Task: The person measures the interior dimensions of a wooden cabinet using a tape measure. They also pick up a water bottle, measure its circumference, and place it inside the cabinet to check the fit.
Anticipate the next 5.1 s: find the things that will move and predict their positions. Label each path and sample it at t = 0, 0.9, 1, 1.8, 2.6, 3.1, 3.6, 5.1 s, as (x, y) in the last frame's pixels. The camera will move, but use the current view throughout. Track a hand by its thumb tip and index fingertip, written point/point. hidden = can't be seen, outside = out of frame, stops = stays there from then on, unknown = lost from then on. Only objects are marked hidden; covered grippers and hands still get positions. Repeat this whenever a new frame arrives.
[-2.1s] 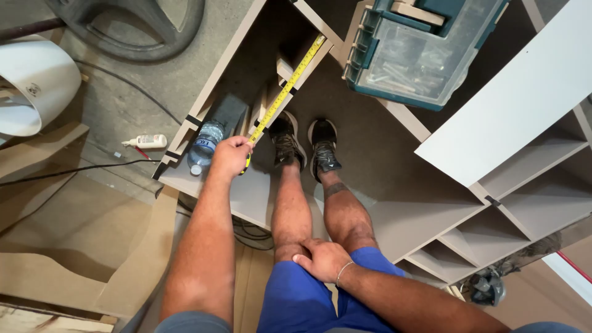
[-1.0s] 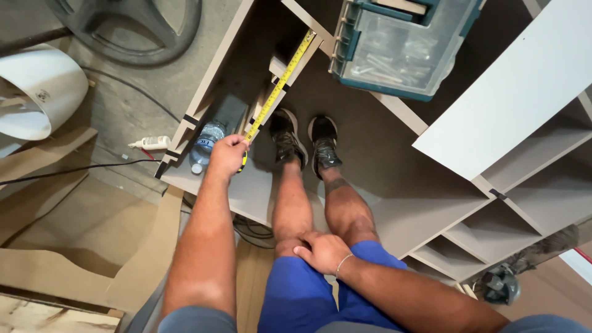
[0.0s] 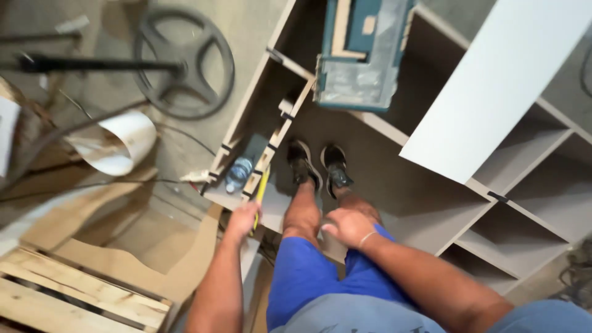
yellow and black tape measure: (255, 218) (214, 273) hidden hidden hidden hidden hidden (196, 237)
left hand: (257, 203)/(260, 215) (223, 264)/(207, 283) (224, 258)/(206, 276) (175, 249)/(172, 249) unknown
right hand: (324, 226)/(328, 218) (498, 272)/(488, 265) (498, 275)/(488, 266) (414, 321)/(412, 304) (424, 329)/(422, 312) (421, 315)/(422, 302) (406, 305)/(408, 287) (400, 308)/(400, 287)

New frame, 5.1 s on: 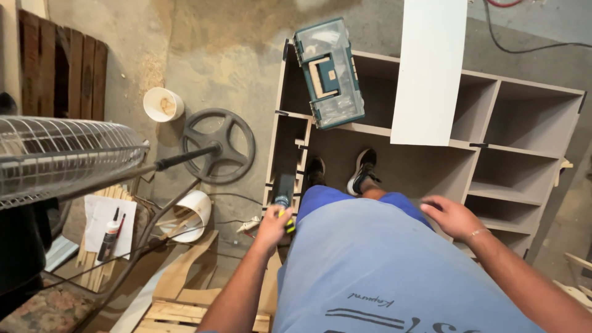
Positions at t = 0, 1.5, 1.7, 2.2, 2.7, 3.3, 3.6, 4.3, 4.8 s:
yellow and black tape measure: (288, 223) (378, 203) (367, 206) (354, 206) (353, 208) (346, 205) stops
left hand: (292, 209)/(287, 212) (336, 224)/(333, 222) (366, 220)/(356, 222) (363, 216)/(357, 220) (361, 217)/(356, 220) (358, 217)/(354, 221) stops
right hand: (422, 206)/(420, 201) (370, 203)/(373, 206) (357, 202)/(359, 205) (344, 203)/(347, 205) (344, 203)/(346, 205) (342, 201)/(344, 205) (342, 201)/(344, 205) (342, 201)/(343, 204) (339, 199)/(340, 203)

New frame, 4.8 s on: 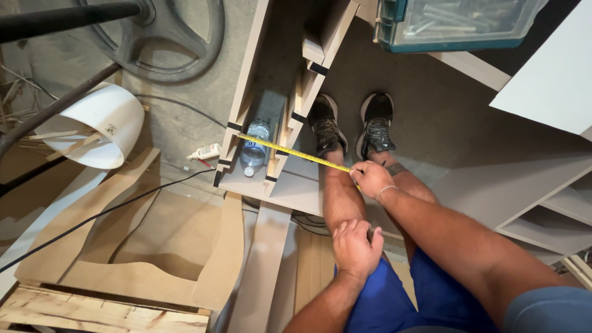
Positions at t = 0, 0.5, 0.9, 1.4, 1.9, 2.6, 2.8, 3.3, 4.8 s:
yellow and black tape measure: (359, 179) (373, 199) (385, 210) (392, 208) (395, 197) (568, 296) outside outside hidden
left hand: (378, 230)/(367, 234) (378, 229)/(367, 234) (378, 229)/(368, 234) (380, 230)/(368, 234) (377, 228)/(366, 229) (284, 274)/(282, 260) (232, 293)/(238, 277) (229, 254)/(233, 241) (186, 243)/(194, 256)
right hand: (352, 171)/(351, 174) (357, 188)/(359, 192) (360, 206)/(370, 210) (368, 203)/(376, 205) (386, 191)/(393, 197) (546, 307)/(533, 283) outside outside/(534, 327) outside

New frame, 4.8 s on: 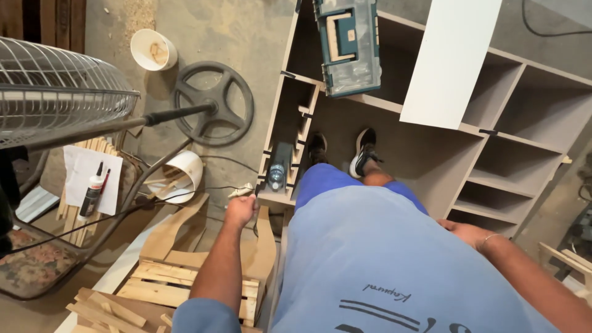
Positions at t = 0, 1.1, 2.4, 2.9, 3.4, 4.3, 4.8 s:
yellow and black tape measure: hidden hidden hidden (446, 205) (422, 178) (424, 179) (406, 167)
clear plastic water bottle with blue label: (277, 176) (277, 176) (277, 176) (277, 176) (277, 176) (282, 176) (285, 186)
left hand: (254, 197)/(258, 208) (257, 201)/(260, 204) (264, 208)/(265, 210) (278, 208)/(277, 215) (285, 183)/(277, 188) (284, 183)/(279, 187) (294, 203)/(286, 201)
right hand: (426, 233)/(425, 226) (420, 231)/(420, 226) (430, 225)/(429, 220) (435, 212)/(435, 200) (416, 186)/(417, 181) (415, 180)/(417, 179) (402, 172)/(396, 167)

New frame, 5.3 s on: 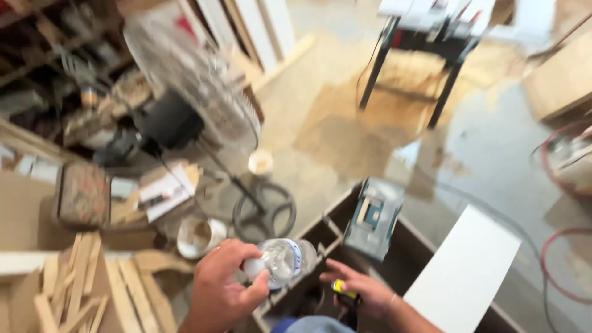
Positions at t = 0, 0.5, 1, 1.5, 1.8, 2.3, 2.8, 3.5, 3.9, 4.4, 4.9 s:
yellow and black tape measure: (345, 291) (369, 298) (387, 248) (382, 244) (381, 269) (443, 320) (478, 297) (482, 284) (478, 287) stops
clear plastic water bottle with blue label: (282, 262) (317, 263) (331, 201) (345, 226) (340, 236) (346, 231) (359, 131) (365, 151) stops
left hand: (265, 273)/(258, 259) (304, 221)/(301, 205) (328, 249)/(346, 220) (334, 264)/(360, 238) (329, 282)/(362, 261) (336, 265)/(358, 241) (361, 164)/(369, 152) (363, 175)/(372, 168) (357, 174)/(366, 169) stops
right hand: (341, 289)/(327, 264) (371, 298)/(335, 258) (386, 235)/(373, 214) (370, 256)/(366, 229) (373, 277)/(369, 251) (432, 297)/(428, 301) (451, 265)/(452, 271) (449, 250)/(457, 259) (445, 252)/(453, 260) stops

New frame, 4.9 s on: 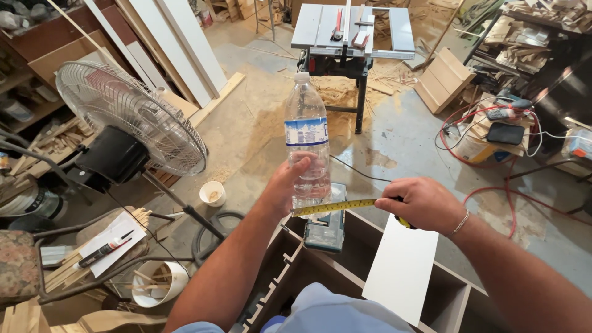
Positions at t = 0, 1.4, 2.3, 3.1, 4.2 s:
clear plastic water bottle with blue label: (307, 145) (300, 125) (302, 128) (308, 137) (304, 147)
left hand: (305, 159)/(312, 156) (292, 128)/(305, 130) (293, 133)/(306, 134) (301, 147)/(309, 145) (296, 157)/(303, 155)
right hand: (379, 199)/(385, 207) (370, 198)/(375, 199) (369, 197)/(376, 200) (374, 195)/(375, 196) (372, 202)/(371, 201)

